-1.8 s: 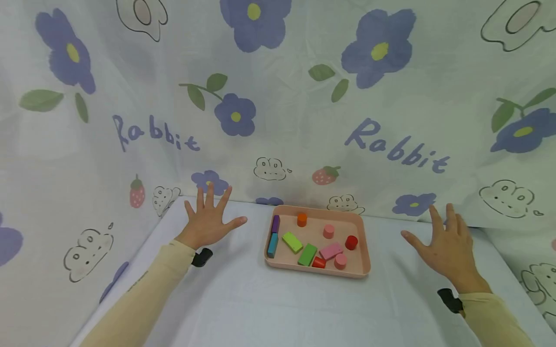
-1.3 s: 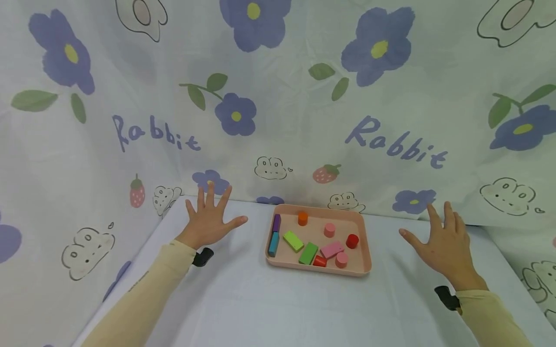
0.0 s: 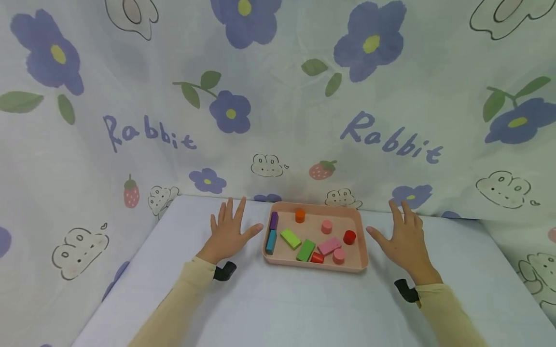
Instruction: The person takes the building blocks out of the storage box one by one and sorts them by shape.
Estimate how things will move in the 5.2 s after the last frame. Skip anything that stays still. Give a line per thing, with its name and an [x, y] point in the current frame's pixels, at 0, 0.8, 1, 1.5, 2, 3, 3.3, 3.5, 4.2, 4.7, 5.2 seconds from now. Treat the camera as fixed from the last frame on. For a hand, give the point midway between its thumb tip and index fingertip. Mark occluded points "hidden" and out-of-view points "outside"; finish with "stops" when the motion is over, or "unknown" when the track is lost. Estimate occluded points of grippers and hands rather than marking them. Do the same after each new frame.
red cylinder block: [349, 237] [349, 237] [349, 237] [349, 237] [349, 237] [352, 235] [354, 231] [356, 228] [367, 222] [372, 223] [374, 226]
left hand: [242, 213] [261, 223] unknown
right hand: [374, 217] [357, 223] [351, 226] [342, 233] [340, 236] [343, 238] [345, 232] [347, 228] [360, 223] [366, 224] [367, 227]

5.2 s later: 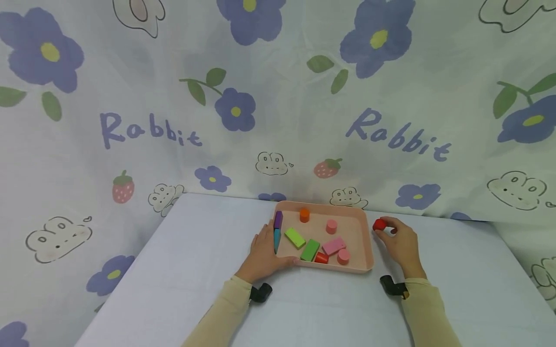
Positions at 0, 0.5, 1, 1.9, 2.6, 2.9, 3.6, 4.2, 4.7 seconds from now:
red cylinder block: [380, 225] [380, 228] [378, 235] stops
right hand: [373, 225] [373, 231] [374, 236] [372, 230] [360, 232] [353, 237] [337, 251] [334, 259] [333, 262]

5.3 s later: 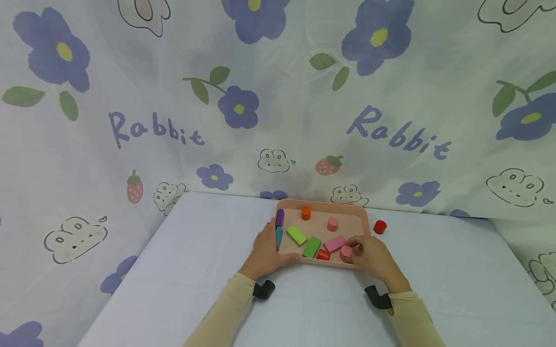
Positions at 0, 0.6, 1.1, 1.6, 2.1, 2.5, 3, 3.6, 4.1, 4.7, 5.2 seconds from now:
pink cylinder block: [347, 254] [350, 246] [353, 237] [360, 231] [367, 227] [373, 225] [383, 223] [389, 222] [395, 221] [396, 224] [395, 227]
right hand: [336, 254] [339, 247] [345, 238] [352, 231] [358, 226] [366, 224] [376, 222] [383, 220] [388, 220] [391, 223] [389, 228]

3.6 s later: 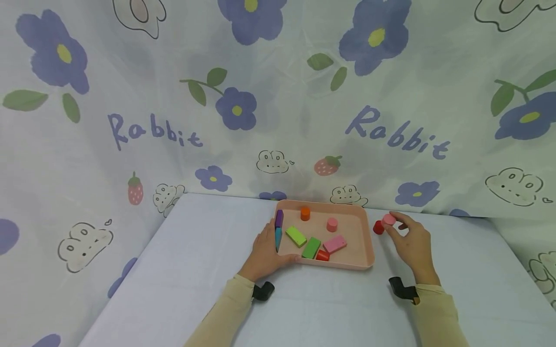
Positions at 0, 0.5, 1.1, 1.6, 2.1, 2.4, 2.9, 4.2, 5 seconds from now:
right hand: [382, 219] [387, 219] [390, 222] [388, 227] [388, 229] [388, 229] [390, 227] [378, 217] [353, 208]

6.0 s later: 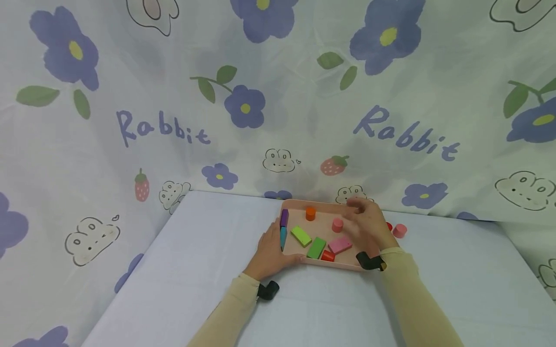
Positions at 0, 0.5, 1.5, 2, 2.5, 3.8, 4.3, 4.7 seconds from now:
pink cylinder block: [337, 225] [337, 225] [337, 224] [336, 222] [341, 220] [365, 222] [376, 222] [389, 221]
right hand: [337, 208] [329, 215] [327, 227] [325, 224] [327, 223] [354, 221] [365, 223] [378, 222]

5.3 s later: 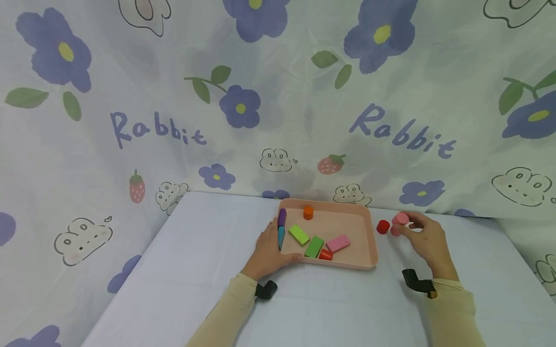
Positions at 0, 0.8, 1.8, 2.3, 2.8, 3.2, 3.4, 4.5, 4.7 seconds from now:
pink cylinder block: [401, 219] [413, 222] [414, 228] stops
right hand: [392, 220] [407, 223] [408, 230] [407, 233] [407, 234] [407, 226] [405, 223] [368, 215] [360, 213]

